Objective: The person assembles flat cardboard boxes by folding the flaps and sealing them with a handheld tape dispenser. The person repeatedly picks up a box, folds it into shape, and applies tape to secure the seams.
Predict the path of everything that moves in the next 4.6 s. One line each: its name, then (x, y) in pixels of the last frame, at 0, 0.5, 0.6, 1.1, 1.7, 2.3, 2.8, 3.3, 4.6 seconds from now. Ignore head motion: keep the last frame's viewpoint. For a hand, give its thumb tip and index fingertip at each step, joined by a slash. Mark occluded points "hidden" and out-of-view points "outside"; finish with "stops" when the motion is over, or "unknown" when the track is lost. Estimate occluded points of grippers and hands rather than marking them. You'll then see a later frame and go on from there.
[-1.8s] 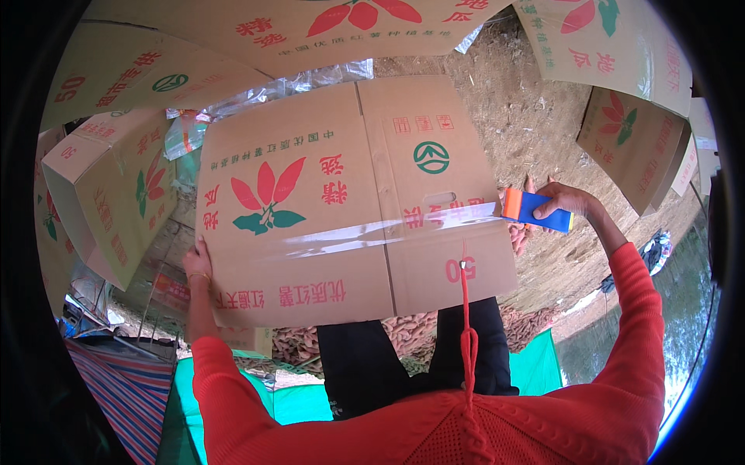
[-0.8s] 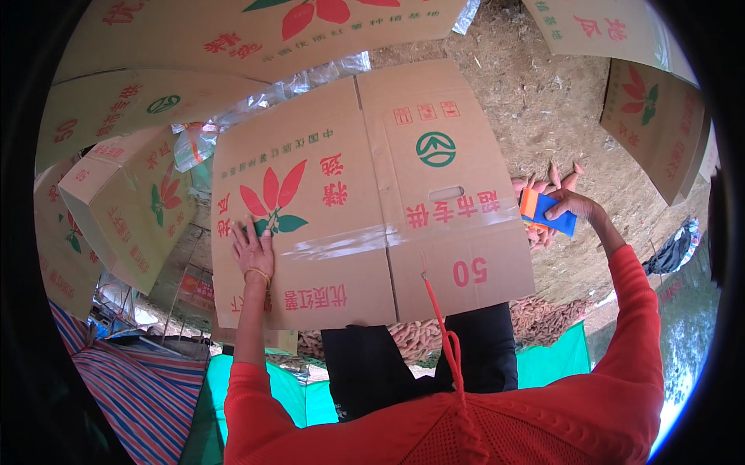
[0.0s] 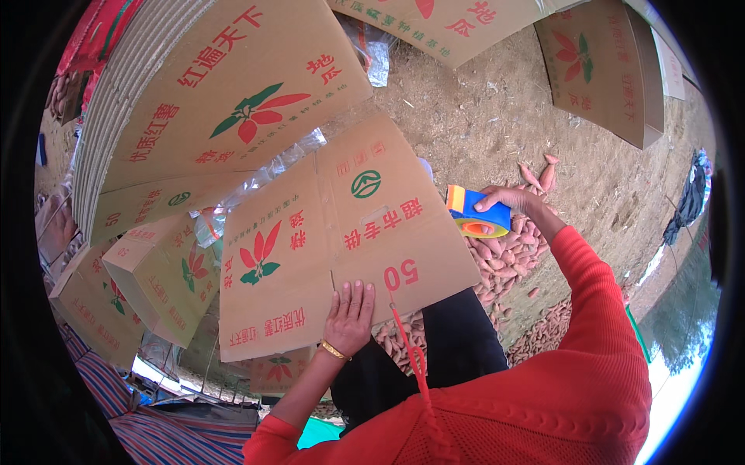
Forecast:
printed brown cardboard box: (338, 242) (201, 257) (176, 280) (238, 288) (136, 439) (82, 261) (101, 187) (159, 147) (194, 118)
blue and orange tape dispenser: (478, 212) (314, 193) (207, 227) (171, 252) hidden (27, 304) (88, 271) (370, 349) (354, 300)
left hand: (365, 311)/(366, 286) (186, 362)/(175, 353) (172, 374)/(167, 363) (186, 313)/(185, 302) (177, 462)/(170, 446) (101, 324)/(102, 316) (84, 271)/(90, 264) (89, 249)/(100, 240) (109, 222)/(109, 230)
right hand: (477, 207)/(472, 210) (319, 117)/(279, 157) (149, 169)/(172, 205) (123, 252)/(148, 227) unknown

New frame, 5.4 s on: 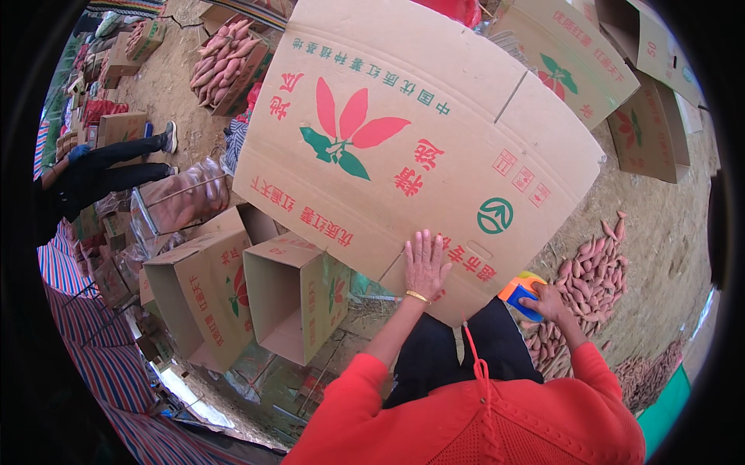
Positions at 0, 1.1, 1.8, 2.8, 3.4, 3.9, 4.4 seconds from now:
printed brown cardboard box: (413, 157) (462, 202) (469, 177) (473, 204) (463, 248) (417, 250) (405, 245)
blue and orange tape dispenser: (524, 296) (545, 330) (563, 305) (588, 240) (569, 239) (512, 289) (486, 307)
left hand: (450, 264)/(439, 236) (407, 316)/(423, 298) (387, 317)/(408, 289) (445, 312)/(456, 289) (480, 342)/(421, 330) (471, 311)/(463, 298) (432, 324)/(427, 306)
right hand: (522, 302)/(534, 295) (548, 341)/(540, 320) (571, 315)/(547, 290) (612, 216)/(576, 198) (574, 223)/(553, 203) (505, 269)/(497, 253) (471, 293)/(467, 281)

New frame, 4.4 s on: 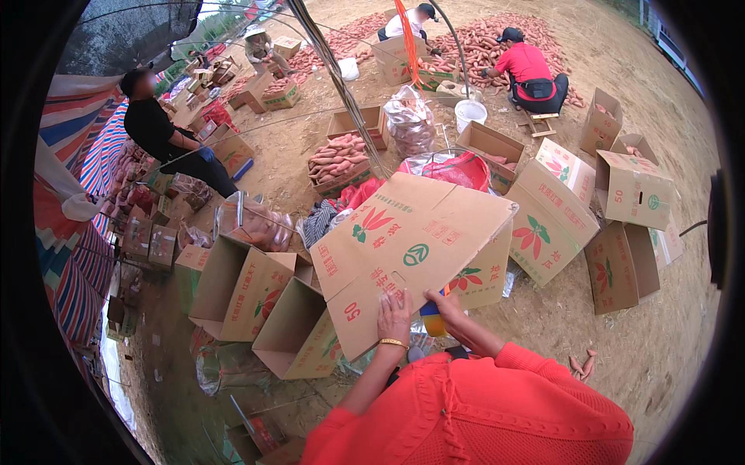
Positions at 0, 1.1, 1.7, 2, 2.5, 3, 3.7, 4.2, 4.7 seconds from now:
printed brown cardboard box: (402, 250) (407, 261) (426, 270) (428, 268) (422, 256) (390, 288) (388, 338) (401, 336) (441, 368)
blue and orange tape dispenser: (434, 313) (426, 351) (440, 372) (465, 354) (480, 348) (430, 259) (436, 285) (462, 275) (482, 325)
left hand: (400, 308)/(401, 290) (462, 259)/(460, 235) (497, 241)/(492, 235) (495, 229)/(489, 224) (474, 227)/(464, 233) (453, 304)/(443, 308) (429, 372)/(421, 375) (411, 403)/(403, 410) (420, 391)/(399, 380)
right hand: (426, 292)/(427, 294) (417, 340)/(419, 333) (436, 359)/(436, 346) (445, 359)/(447, 344) (467, 345)/(466, 334) (428, 265)/(435, 271) (423, 303)/(443, 284) (446, 291)/(465, 274) (472, 349)/(487, 323)

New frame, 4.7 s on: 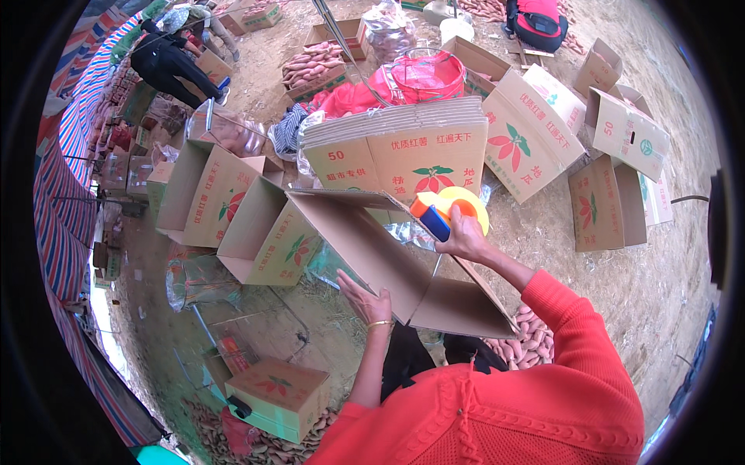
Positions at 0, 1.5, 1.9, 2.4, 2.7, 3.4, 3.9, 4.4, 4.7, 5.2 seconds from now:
printed brown cardboard box: (402, 262) (440, 274) (437, 275) (432, 275) (444, 268) (444, 262) (441, 266) (441, 269) (441, 271) (436, 262)
blue and orange tape dispenser: (449, 215) (424, 205) (415, 203) (490, 206) (551, 261) (515, 256) (487, 267) stops
left hand: (379, 288)/(355, 273) (388, 285)/(381, 287) (400, 287)/(393, 284) (411, 278)/(396, 277) (411, 279)/(401, 277) (437, 301)/(430, 292) (426, 322)/(424, 306) (433, 319)/(427, 297) (409, 337)/(419, 309) (399, 321)/(414, 304)
right hand: (437, 242)/(455, 214) (424, 230)/(429, 210) (418, 229)/(421, 207) (478, 226)/(497, 211) (539, 261)/(546, 261) (506, 255)/(515, 256) (466, 266)/(485, 265) (468, 267)/(487, 265) (469, 267)/(488, 264) (479, 272)/(497, 263)

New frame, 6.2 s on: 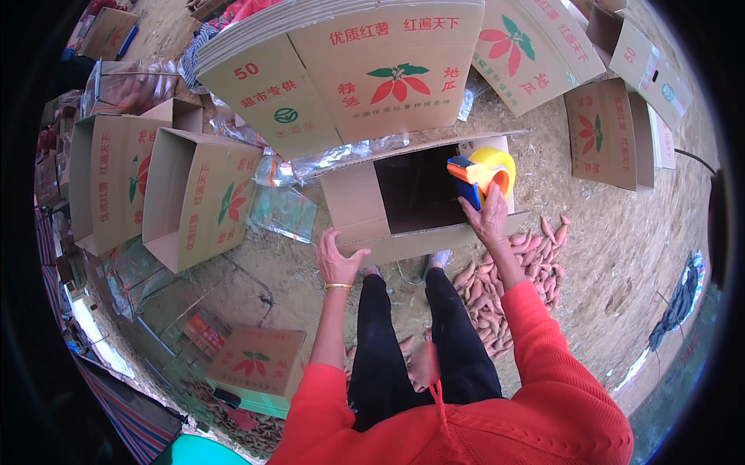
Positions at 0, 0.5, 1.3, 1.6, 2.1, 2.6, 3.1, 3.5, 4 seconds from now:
printed brown cardboard box: (417, 200) (421, 202) (433, 212) (431, 213) (428, 215) (426, 210) (427, 210) (430, 211) (434, 201)
blue and orange tape dispenser: (482, 177) (468, 87) (459, 172) (445, 189) (444, 188) (443, 187) (520, 210) (521, 212) (540, 187)
left hand: (367, 252)/(336, 227) (369, 236)/(327, 213) (381, 241)/(343, 219) (379, 239)/(341, 220) (375, 227)/(337, 215) (364, 220)/(332, 218) (365, 217)/(332, 218) (374, 219)/(336, 217) (382, 215)/(344, 213)
right hand: (465, 201)/(489, 187) (453, 129)/(478, 107) (446, 205)/(457, 191) (434, 216)/(445, 195) (431, 214)/(444, 194) (434, 217)/(448, 193) (511, 220)/(528, 216) (509, 223)/(529, 212) (534, 195)/(541, 177)

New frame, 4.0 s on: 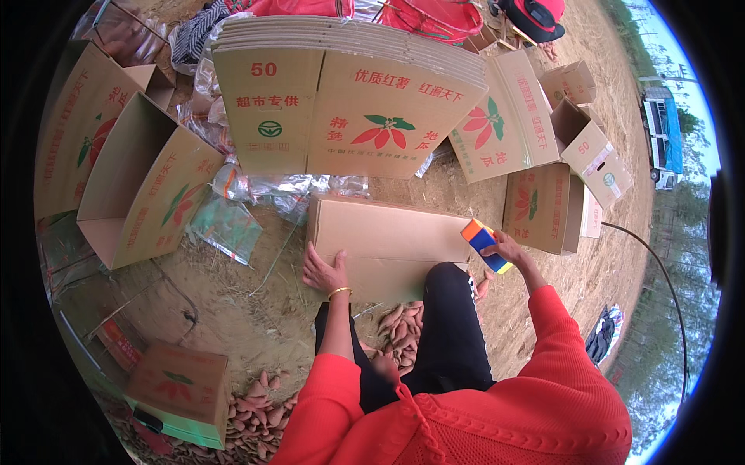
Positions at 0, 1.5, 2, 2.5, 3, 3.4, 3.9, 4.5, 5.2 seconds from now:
printed brown cardboard box: (390, 246) (364, 240) (364, 240) (364, 240) (364, 240) (364, 240) (364, 240) (381, 246) (376, 258)
blue and orange tape dispenser: (487, 246) (375, 270) (379, 284) (379, 274) (384, 274) (386, 273) (382, 275) (430, 277) (494, 270)
left hand: (341, 252)/(307, 243) (350, 265)/(353, 264) (271, 243)/(275, 244) (283, 233)/(287, 236) (311, 235)/(312, 236) (316, 236)/(297, 229) (342, 247)/(317, 237) (332, 246)/(309, 240) (300, 250)/(287, 251)
right hand: (482, 252)/(487, 238) (391, 296)/(386, 261) (382, 294)/(395, 277) (381, 284)/(392, 268) (386, 284)/(397, 267) (389, 284)/(397, 266) (384, 285)/(397, 267) (432, 287)/(442, 269) (499, 277)/(497, 266)

